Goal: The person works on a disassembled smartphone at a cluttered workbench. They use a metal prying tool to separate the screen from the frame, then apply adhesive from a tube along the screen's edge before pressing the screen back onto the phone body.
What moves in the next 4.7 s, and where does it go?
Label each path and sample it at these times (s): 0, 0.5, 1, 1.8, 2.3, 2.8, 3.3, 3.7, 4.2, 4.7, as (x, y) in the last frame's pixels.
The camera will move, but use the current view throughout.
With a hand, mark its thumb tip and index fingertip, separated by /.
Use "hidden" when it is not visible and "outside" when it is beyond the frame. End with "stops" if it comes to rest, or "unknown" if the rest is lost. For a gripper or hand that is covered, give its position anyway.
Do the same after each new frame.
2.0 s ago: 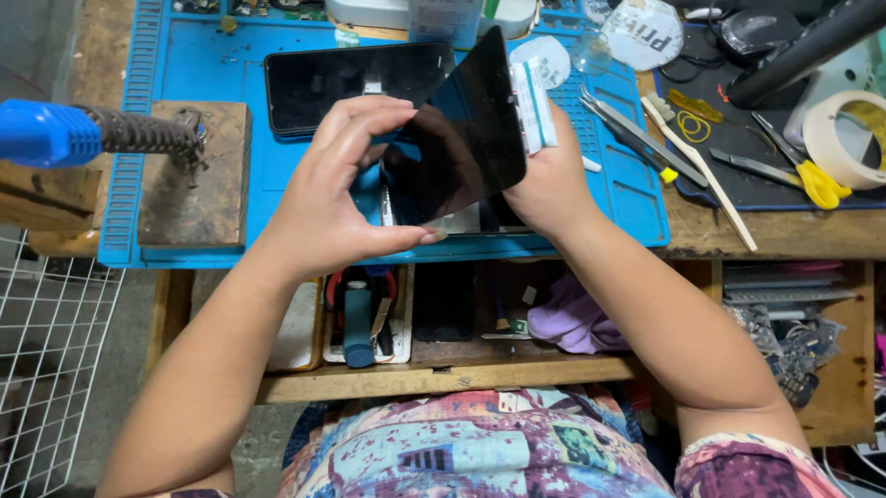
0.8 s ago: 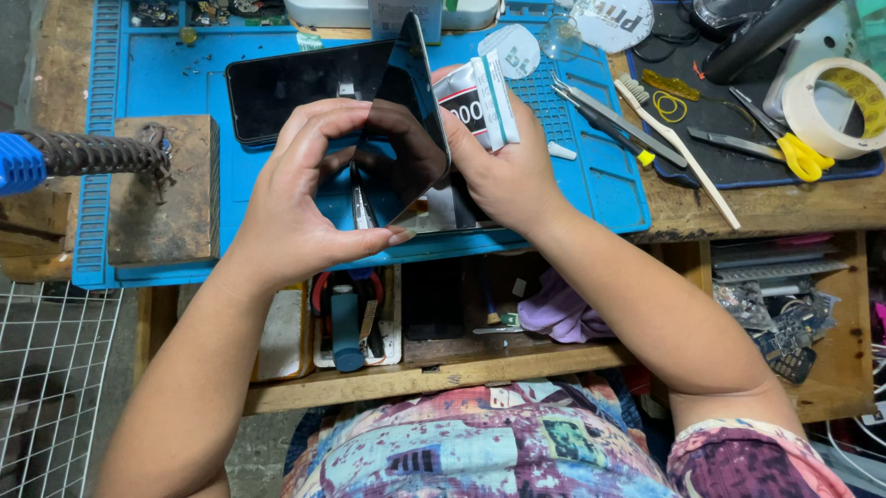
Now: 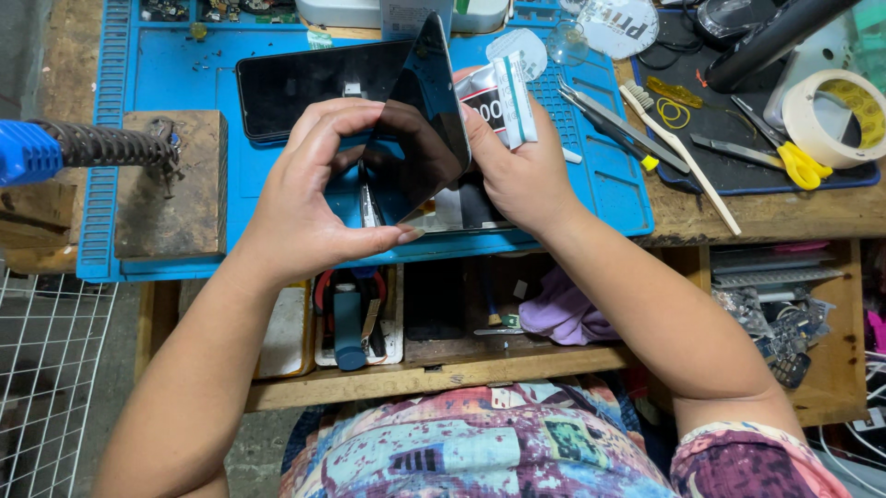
black phone screen panel: (419, 127) (417, 128) (418, 125) (428, 126) (430, 124) (433, 124) (433, 126) (433, 125) (431, 123) (434, 116)
silver B-7000 glue tube: (494, 108) (491, 111) (505, 115) (570, 122) (594, 127) (615, 134) (595, 164) (585, 167) (628, 158) (478, 190)
right hand: (463, 113)/(454, 87) (465, 116)/(459, 85) (474, 118)/(466, 92) (550, 112)/(545, 92) (590, 113)/(587, 92) (612, 117)/(612, 104) (586, 146)/(598, 123) (574, 150)/(584, 123) (610, 144)/(609, 117) (468, 186)/(460, 178)

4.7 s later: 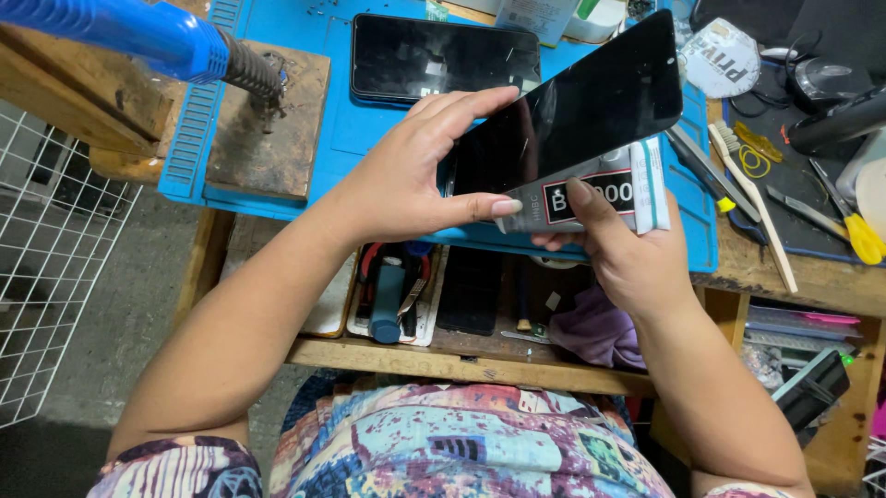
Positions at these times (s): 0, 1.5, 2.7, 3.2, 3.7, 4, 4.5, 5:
silver B-7000 glue tube: (584, 196) (575, 197) (648, 196) (586, 195) (587, 194) (589, 193) (615, 195) (655, 197)
right hand: (579, 190)/(565, 181) (567, 188)/(554, 182) (646, 189)/(635, 176) (579, 182)/(572, 169) (579, 181)/(572, 165) (581, 181)/(574, 169) (618, 183)/(612, 170) (651, 189)/(636, 174)

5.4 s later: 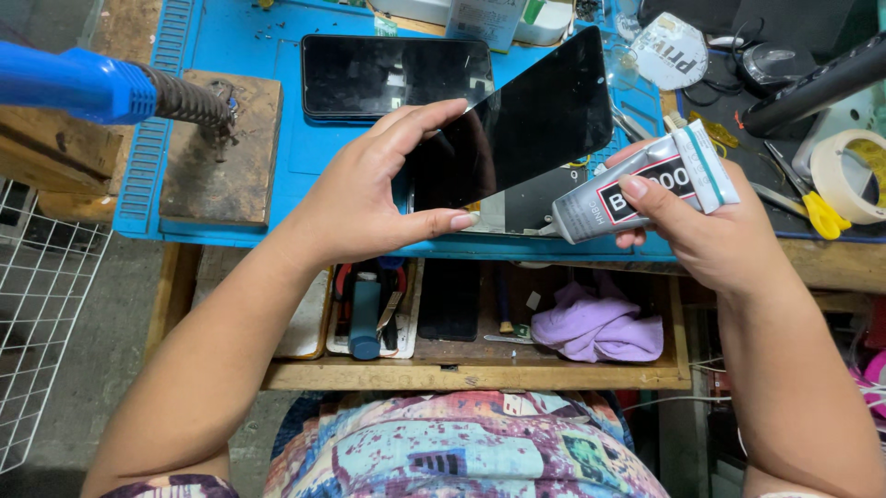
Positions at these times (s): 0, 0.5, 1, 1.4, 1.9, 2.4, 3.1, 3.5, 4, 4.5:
black phone screen panel: (515, 127) (515, 127) (515, 127) (515, 130) (516, 131) (515, 136) (513, 142) (518, 149) (526, 194) (552, 199)
silver B-7000 glue tube: (641, 188) (680, 184) (697, 186) (699, 184) (700, 176) (729, 144) (674, 65) (740, 66) (829, 121) (749, 83)
left hand: (469, 229)/(464, 103) (468, 229)/(464, 103) (469, 229)/(463, 103) (469, 230)/(462, 104) (469, 231)/(464, 105) (469, 233)/(465, 108) (467, 237)/(465, 111) (470, 236)/(468, 112) (491, 237)/(504, 128) (514, 242)/(533, 126)
right hand: (633, 181)/(616, 166) (667, 183)/(652, 168) (684, 186)/(668, 167) (686, 182)/(676, 159) (689, 173)/(680, 150) (786, 117)/(728, 123) (753, 40)/(681, 37) (838, 59)/(758, 55) outside/(853, 112) (797, 73)/(757, 70)

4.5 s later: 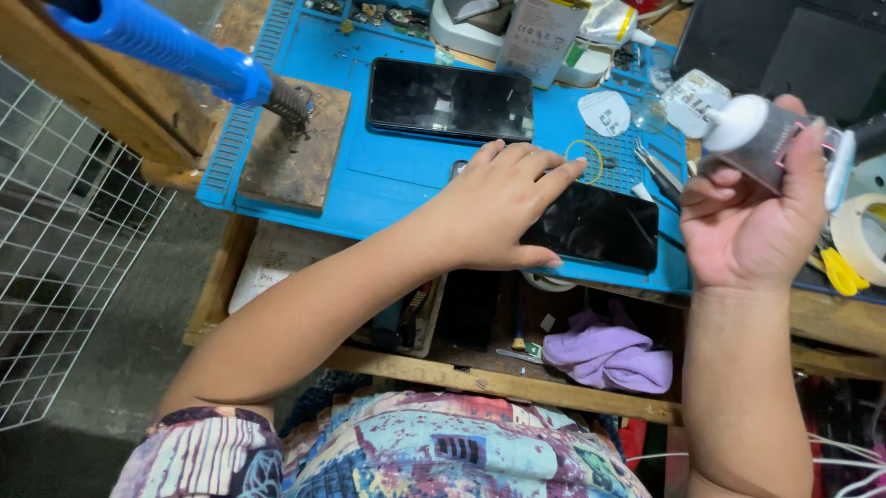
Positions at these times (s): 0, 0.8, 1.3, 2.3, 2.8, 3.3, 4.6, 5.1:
black phone screen panel: (588, 225) (568, 229) stops
silver B-7000 glue tube: (775, 145) (538, 150) (527, 156) (524, 160) (526, 159) (530, 155) (531, 148) (530, 146)
left hand: (548, 261)/(578, 159) (467, 256)/(457, 115) (463, 248)/(458, 122) stops
right hand: (819, 141)/(783, 135) (526, 130)/(518, 124) (508, 142)/(504, 140) (505, 145)/(502, 143) (508, 143)/(503, 141) (511, 140)/(508, 139) (515, 134)/(514, 129) (513, 134)/(513, 128)

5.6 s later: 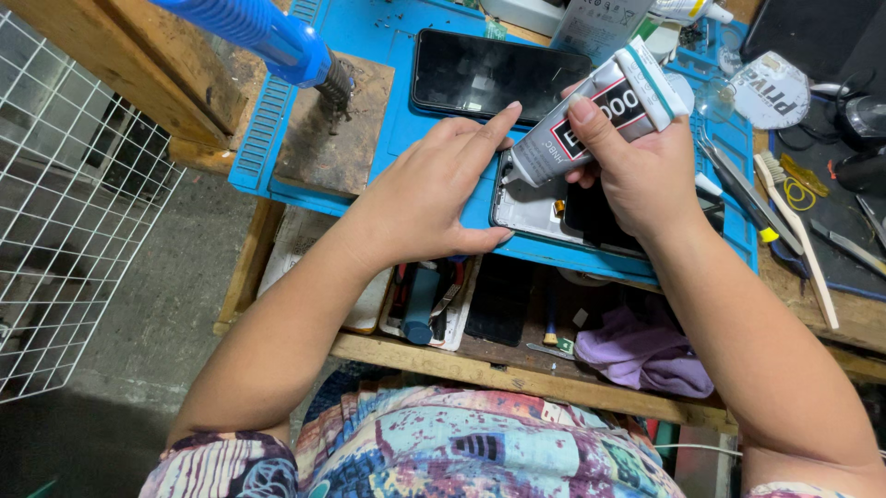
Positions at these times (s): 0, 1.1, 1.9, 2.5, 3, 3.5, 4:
silver B-7000 glue tube: (590, 119) (612, 100) (579, 257) (527, 224) (543, 233) (549, 232) (550, 231)
small white glue cap: (707, 184) (707, 184) (707, 184) (697, 182) (677, 197) (629, 248) (617, 250)
left hand: (507, 238)/(515, 103) (507, 241)/(519, 104) (531, 253)/(549, 220) (531, 263)/(519, 162) (541, 271)/(563, 200) (542, 263)/(560, 200) (541, 260)/(570, 203)
right hand: (575, 105)/(570, 98) (591, 84)/(593, 75) (583, 280)/(564, 280) (702, 191)/(697, 174) (678, 217)/(697, 194) (625, 263)/(627, 240) (627, 256)/(620, 240)

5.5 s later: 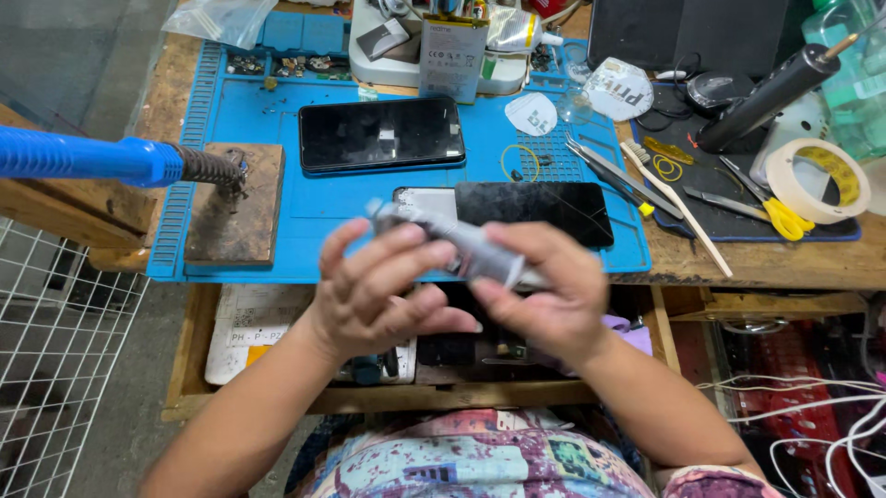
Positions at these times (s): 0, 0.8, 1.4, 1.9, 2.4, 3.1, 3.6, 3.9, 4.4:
black phone screen panel: (534, 212) (534, 212) (510, 216) (445, 225) (445, 227) (456, 226) (458, 224) (462, 224) (468, 232)
silver B-7000 glue tube: (454, 246) (681, 148) (663, 154) stops
small white glue cap: (533, 279) (636, 232) (707, 200) stops
opened phone body frame: (440, 205) (440, 205) (440, 205) (440, 205) (440, 205) (440, 205) (440, 205) (449, 229) (453, 230)
left hand: (465, 312)/(444, 281) (426, 274)/(394, 156) (426, 276)/(388, 156) (425, 275)/(384, 157) (427, 271)/(390, 163) (426, 267)/(407, 191) (424, 247)/(410, 192) (426, 246)/(411, 190) (421, 241)/(407, 174)
right hand: (489, 281)/(504, 226) (687, 177)/(721, 153) (575, 256)/(550, 204) (518, 266)/(495, 225) (522, 269)/(496, 229) (524, 273)/(498, 234) (520, 242)/(508, 192) (518, 256)/(518, 188) (511, 258)/(526, 189)

